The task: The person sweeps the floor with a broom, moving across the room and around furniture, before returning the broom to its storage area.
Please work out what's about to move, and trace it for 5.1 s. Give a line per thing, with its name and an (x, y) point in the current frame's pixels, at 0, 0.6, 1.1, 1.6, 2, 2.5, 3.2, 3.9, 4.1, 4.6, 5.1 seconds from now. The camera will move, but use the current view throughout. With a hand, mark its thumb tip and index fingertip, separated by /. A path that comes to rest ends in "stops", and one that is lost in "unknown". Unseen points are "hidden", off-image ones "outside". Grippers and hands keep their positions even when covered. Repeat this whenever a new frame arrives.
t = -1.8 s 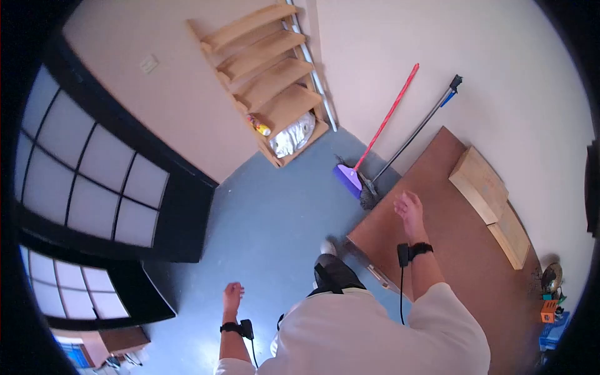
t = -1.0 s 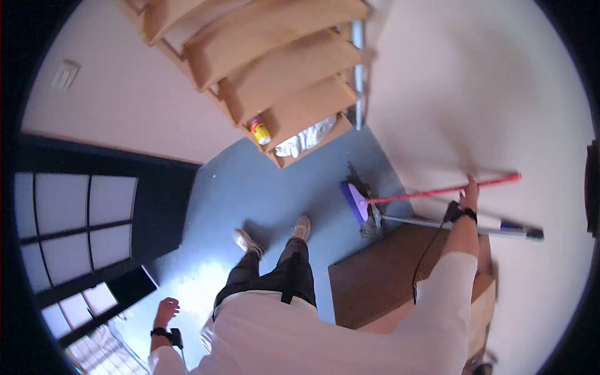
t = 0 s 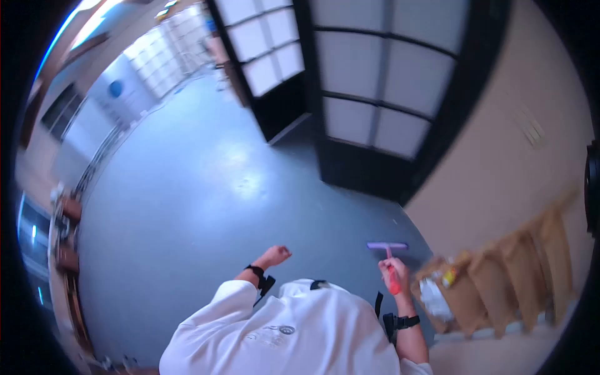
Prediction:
purple broom with red handle: (390, 258) (245, 222) (167, 240) (156, 260) (137, 254) (127, 225) (123, 197) (104, 203) (101, 207) (92, 204) (87, 200)
left hand: (290, 255)/(287, 254) (222, 269)/(226, 273) (173, 224)/(166, 221) (155, 237)/(156, 239) (135, 225)/(135, 229) (148, 274)/(151, 276) (104, 247)/(106, 248) (101, 248)/(103, 249) (99, 247)/(100, 249) (75, 228)/(76, 229) (80, 234)/(81, 234)
right hand: (382, 264)/(387, 269) (227, 221)/(232, 218) (160, 224)/(155, 226) (131, 205)/(134, 204) (132, 202)/(133, 198) (129, 195)/(132, 193) (122, 192)/(126, 190) (102, 194)/(104, 191) (98, 197)/(100, 197) (90, 197)/(91, 196) (83, 194)/(85, 193)

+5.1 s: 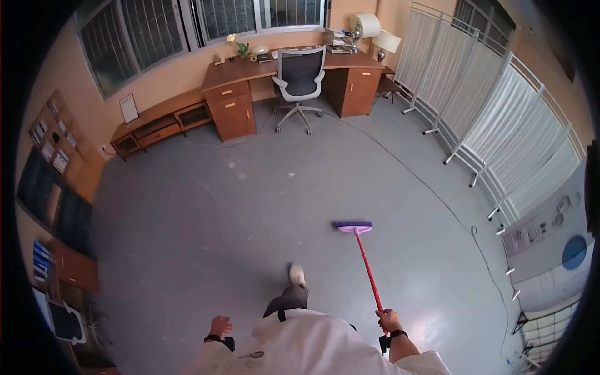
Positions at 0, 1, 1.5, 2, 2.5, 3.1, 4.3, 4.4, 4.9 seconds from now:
purple broom with red handle: (367, 267) (348, 143) (339, 112) (370, 166) (380, 177) (376, 137) (383, 178) (382, 182) (408, 301)
left hand: (228, 317)/(229, 320) (251, 203)/(251, 206) (279, 180)/(276, 185) (276, 170)/(276, 172) (289, 176)/(288, 179) (301, 211)/(297, 216) (273, 273)/(273, 277) (272, 276)/(271, 280) (306, 289)/(303, 292)
right hand: (377, 312)/(380, 317) (364, 165)/(368, 174) (346, 127)/(347, 130) (393, 191)/(398, 198) (405, 212)/(409, 221) (389, 155)/(388, 158) (395, 198)/(397, 205) (397, 205)/(395, 211) (420, 355)/(424, 356)

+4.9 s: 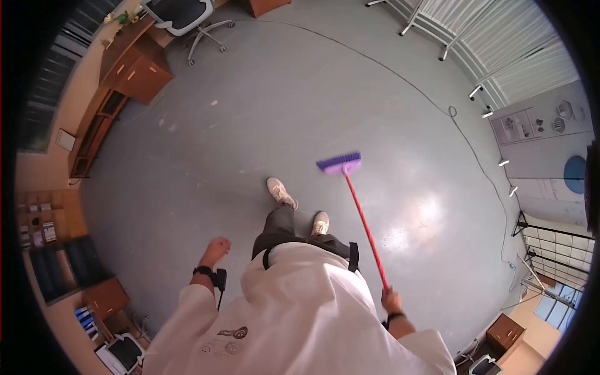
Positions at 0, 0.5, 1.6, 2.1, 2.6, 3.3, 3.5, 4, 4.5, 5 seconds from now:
purple broom with red handle: (364, 221) (359, 199) (363, 284) (368, 240) (382, 291) (375, 329) (365, 319) (377, 311) (396, 345) (367, 301)
left hand: (229, 243)/(229, 245) (233, 242)/(234, 241) (247, 275)/(249, 272) (258, 343)/(259, 341) (272, 352)/(273, 351) (270, 364)/(271, 362) outside outside (309, 373)/(307, 370) (298, 373)/(300, 374)
right hand: (383, 290)/(389, 290) (383, 258)/(387, 265) (361, 348)/(365, 351) (380, 264)/(379, 267) (390, 336)/(394, 336) (384, 365)/(385, 368) (380, 345)/(382, 348) (392, 339)/(396, 337) outside (384, 327)/(388, 327)

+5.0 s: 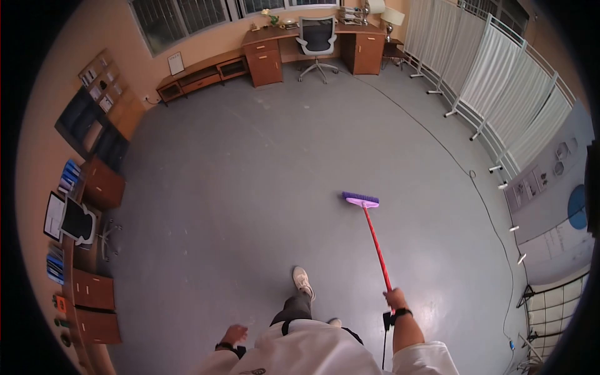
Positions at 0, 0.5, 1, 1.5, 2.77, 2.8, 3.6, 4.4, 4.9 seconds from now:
purple broom with red handle: (377, 244) (366, 254) (365, 222) (345, 113) (331, 66) (330, 65) (318, 113) (290, 69) (295, 110)
left hand: (246, 329)/(246, 333) (243, 281)/(242, 285) (257, 194)/(256, 197) (254, 170)/(253, 175) (258, 102)/(259, 106) (259, 102)/(259, 105) (241, 109)/(241, 112) (219, 99)/(219, 103) (220, 111)/(221, 114)
right hand: (384, 294)/(389, 298) (380, 316)/(386, 319) (371, 276)/(378, 287) (359, 130)/(360, 137) (336, 78)/(336, 81) (335, 75)/(334, 78) (326, 122)/(330, 128) (292, 79)/(293, 82) (294, 122)/(297, 126)

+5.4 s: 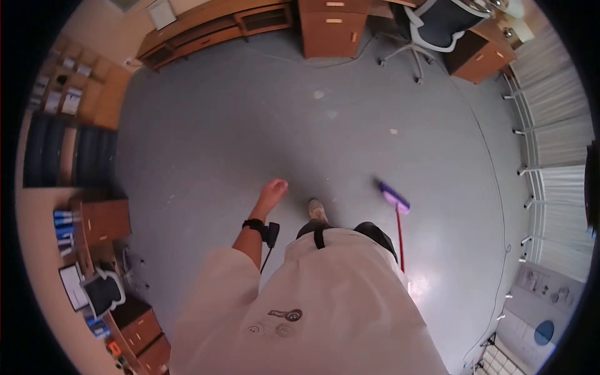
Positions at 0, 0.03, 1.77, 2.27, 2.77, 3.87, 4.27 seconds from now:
purple broom with red handle: (401, 246) (403, 242) (379, 289) (383, 210) (387, 225) (360, 66) (354, 139)
left hand: (284, 186)/(284, 188) (283, 192)/(283, 193) (263, 339)/(261, 336) (263, 274)/(264, 274) (266, 241)/(265, 243) (230, 200)/(232, 203) (230, 183)/(233, 185)
right hand: (401, 313)/(401, 323) (404, 311)/(404, 320) (381, 336)/(380, 341) (393, 253)/(391, 258) (395, 286)/(397, 294) (359, 96)/(360, 103) (374, 198)/(381, 204)

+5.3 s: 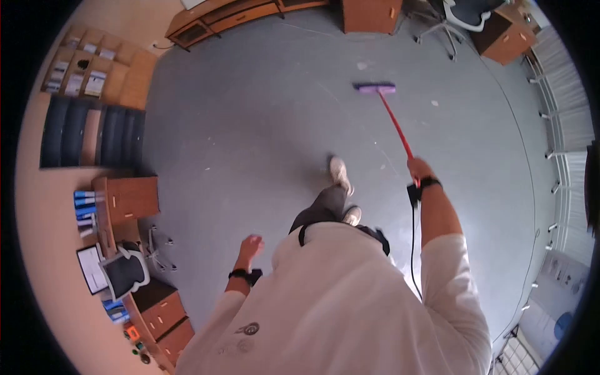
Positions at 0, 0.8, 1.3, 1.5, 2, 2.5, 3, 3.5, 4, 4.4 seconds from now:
purple broom with red handle: (395, 123) (370, 291) (359, 279) (357, 279) (358, 319) (349, 280) (339, 258) (345, 189) (338, 121) (331, 177)
left hand: (261, 238)/(263, 238) (243, 243)/(246, 242) (253, 310)/(253, 310) (253, 317)/(254, 317) (265, 332)/(265, 330) (248, 305)/(249, 303) (226, 292)/(229, 294) (216, 234)/(219, 234) (215, 196)/(218, 198) (215, 178)/(217, 183)
right hand: (408, 173)/(408, 176) (358, 346)/(359, 349) (360, 320)/(360, 327) (361, 310)/(363, 313) (353, 366)/(354, 367) (352, 316)/(353, 323) (341, 310)/(345, 316) (349, 246)/(353, 253) (348, 174)/(352, 177) (337, 240)/(339, 250)

